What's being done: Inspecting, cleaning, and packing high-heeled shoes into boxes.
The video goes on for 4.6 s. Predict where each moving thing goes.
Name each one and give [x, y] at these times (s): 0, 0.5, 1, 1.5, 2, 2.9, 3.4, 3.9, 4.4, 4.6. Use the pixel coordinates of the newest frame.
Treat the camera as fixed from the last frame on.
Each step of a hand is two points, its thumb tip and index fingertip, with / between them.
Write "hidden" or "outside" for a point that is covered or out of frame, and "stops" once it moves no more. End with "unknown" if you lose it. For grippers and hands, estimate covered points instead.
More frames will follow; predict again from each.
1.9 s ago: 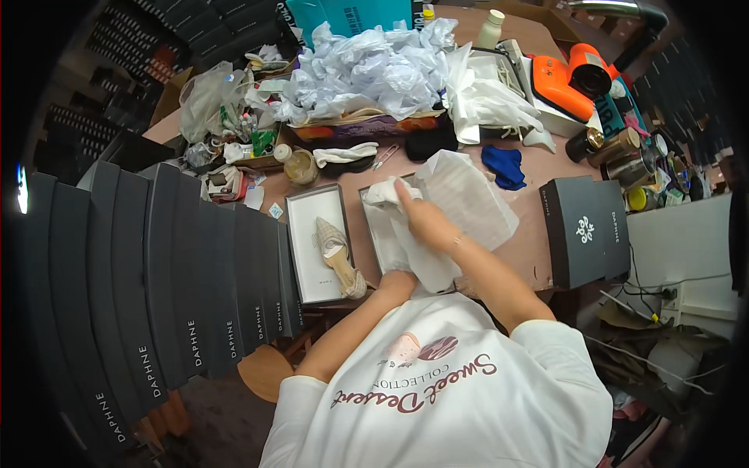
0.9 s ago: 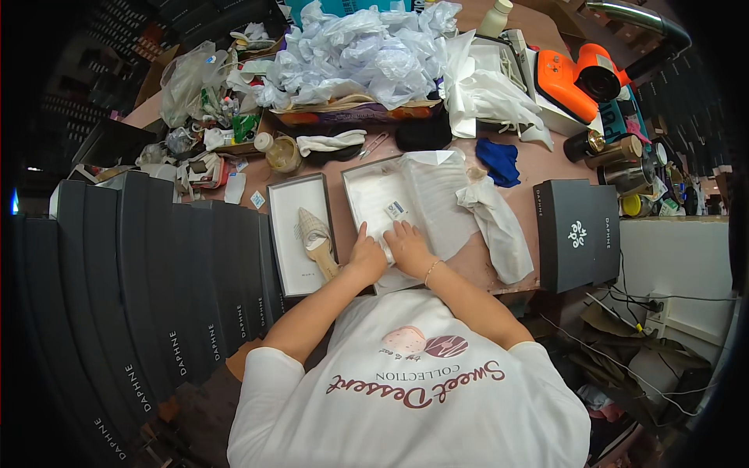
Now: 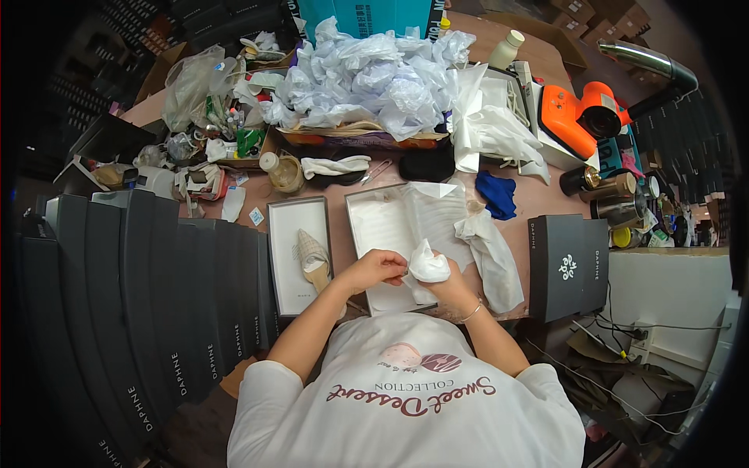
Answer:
beige pointed high-heeled shoe: hidden hidden hidden hidden hidden hidden hidden [401, 227] [366, 225] [401, 268]
white shoe dust bag: [493, 260] [493, 260] [493, 260] [493, 260] [493, 260] [493, 260] [491, 246] [412, 261] [382, 279] [386, 310]
crumpled white dust bag: [428, 264] [466, 278] [469, 268] [404, 229] [380, 271] [394, 268] [397, 282] hidden hidden hidden
white tissue liner sheet: [435, 220] [430, 233] [431, 229] [345, 259] [344, 276] [424, 229] stops
white paper tags: hidden hidden hidden hidden [385, 225] [410, 201] [384, 219] stops
left hand: [402, 261]/[404, 260] [415, 242]/[412, 235] [415, 232]/[412, 233] [309, 250]/[317, 250] [330, 266]/[318, 240] [359, 250]/[356, 223] [364, 278]/[355, 254] [400, 270]/[404, 258] [357, 277]/[374, 263] [364, 308]/[371, 281]
right hand: [418, 278]/[422, 259] [446, 289]/[453, 275] [448, 281]/[455, 265] [403, 245]/[409, 221] [387, 291]/[390, 247] [431, 272]/[441, 228] [477, 269]/[494, 248] [422, 275]/[437, 246] [398, 316]/[398, 293] [444, 324]/[440, 286]

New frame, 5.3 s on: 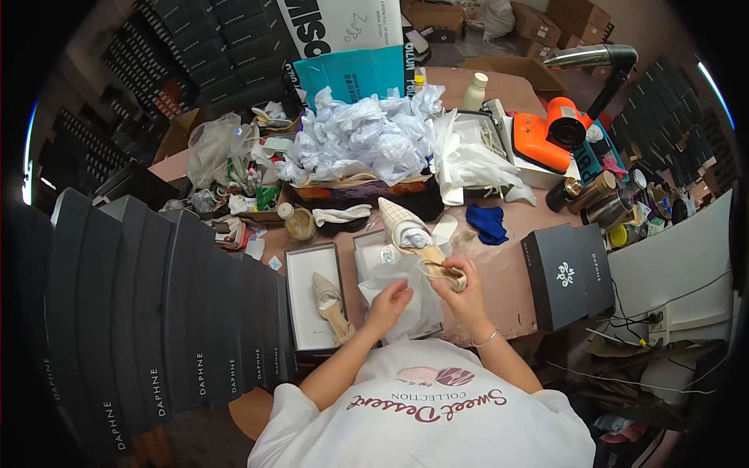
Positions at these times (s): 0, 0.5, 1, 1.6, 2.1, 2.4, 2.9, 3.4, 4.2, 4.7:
beige pointed high-heeled shoe: [330, 307] [330, 307] [330, 307] [326, 304] [314, 305] [375, 294] [391, 313] [389, 323] [375, 331] [368, 341]
beige pointed high-heeled shoe: [419, 243] [396, 300] [394, 296] [398, 288] [430, 266] [425, 289] [394, 267] stops
white shoe dust bag: [401, 297] [383, 264] stops
beige cleaning cloth: [465, 239] [465, 239] [465, 239] [465, 239] [465, 239] [465, 239] [465, 239] [460, 244] [404, 292] [363, 307]
left hand: [401, 288]/[406, 285] [387, 292]/[408, 293] [371, 291]/[391, 288] [335, 317]/[337, 312] [345, 319]/[356, 302] [382, 330]/[401, 325] [368, 304]/[393, 321] [383, 297]/[397, 295] [368, 292]/[391, 292] [355, 301]/[374, 290]
right hand: [434, 286]/[444, 268] [402, 293]/[400, 278] [387, 277]/[383, 240] [407, 329]/[406, 304] [430, 316]/[419, 288] [424, 328]/[409, 319] [401, 286]/[397, 274] [465, 243]/[462, 225] [399, 303]/[406, 296] [357, 326]/[374, 324]

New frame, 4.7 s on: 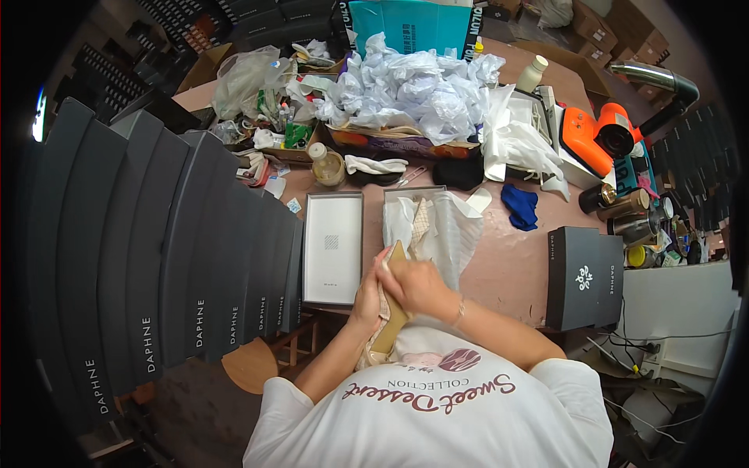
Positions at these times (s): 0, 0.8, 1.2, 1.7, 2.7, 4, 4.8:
beige pointed high-heeled shoe: [390, 308] [363, 291] [343, 275] [356, 277] [354, 275] [362, 289] [414, 298]
beige cleaning cloth: [387, 269] [376, 204] [349, 202] [382, 242] [316, 153] [336, 140] [423, 250]
left hand: [377, 260]/[398, 251] [342, 264]/[366, 257] [319, 259]/[349, 241] [331, 257]/[361, 243] [335, 258]/[358, 245] [343, 266]/[367, 256] [399, 255]/[421, 253]
right hand: [378, 288]/[396, 289] [369, 180]/[360, 190] [362, 191]/[364, 185] [398, 241]/[400, 238] [327, 162]/[317, 149] [341, 158]/[328, 138] [414, 260]/[423, 261]

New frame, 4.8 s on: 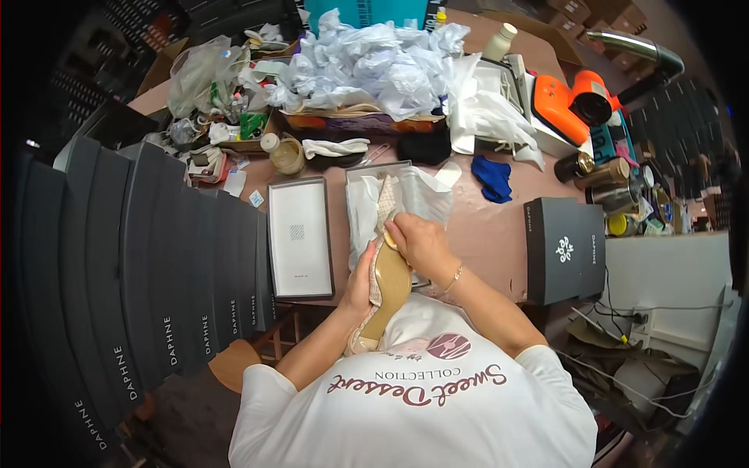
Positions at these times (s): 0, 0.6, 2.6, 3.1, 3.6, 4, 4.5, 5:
beige pointed high-heeled shoe: [385, 288] [357, 281] [353, 291] [294, 247] stops
beige pointed high-heeled shoe: [386, 204] [386, 204] [386, 204] [385, 223] [361, 264] [367, 281] stops
beige cleaning cloth: [391, 235] [356, 295] [346, 260] [403, 265] [426, 247] [369, 288] [357, 288] [382, 281]
left hand: [366, 242]/[390, 238] [342, 246]/[370, 242] [334, 244]/[356, 240] [318, 217]/[333, 217] [347, 214]/[381, 207] [347, 234]/[378, 228] [347, 232]/[376, 231] [358, 234]/[394, 238]
right hand: [382, 246]/[392, 247] [352, 272]/[370, 272] [349, 249]/[360, 246] [399, 262]/[406, 262] [421, 249]/[417, 242] [361, 281]/[379, 281] [353, 277]/[371, 273] [378, 273]/[388, 268]

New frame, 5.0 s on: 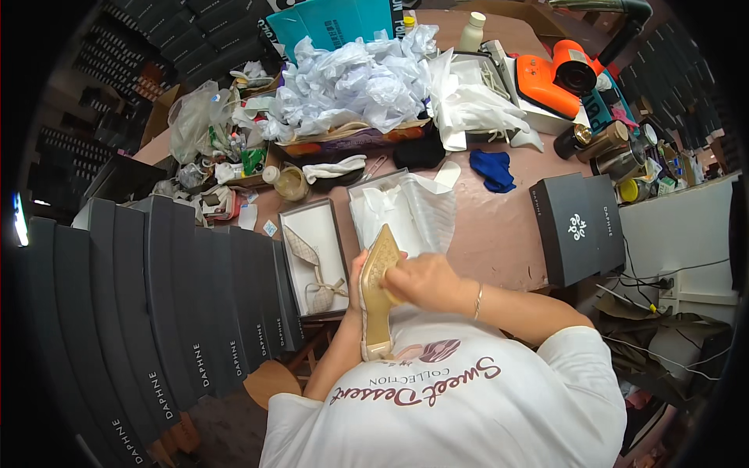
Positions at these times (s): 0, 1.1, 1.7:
beige cleaning cloth: [391, 288] [377, 265] [377, 282]
right hand: [387, 281]/[396, 275] [369, 263]/[380, 257] [372, 277]/[388, 272]

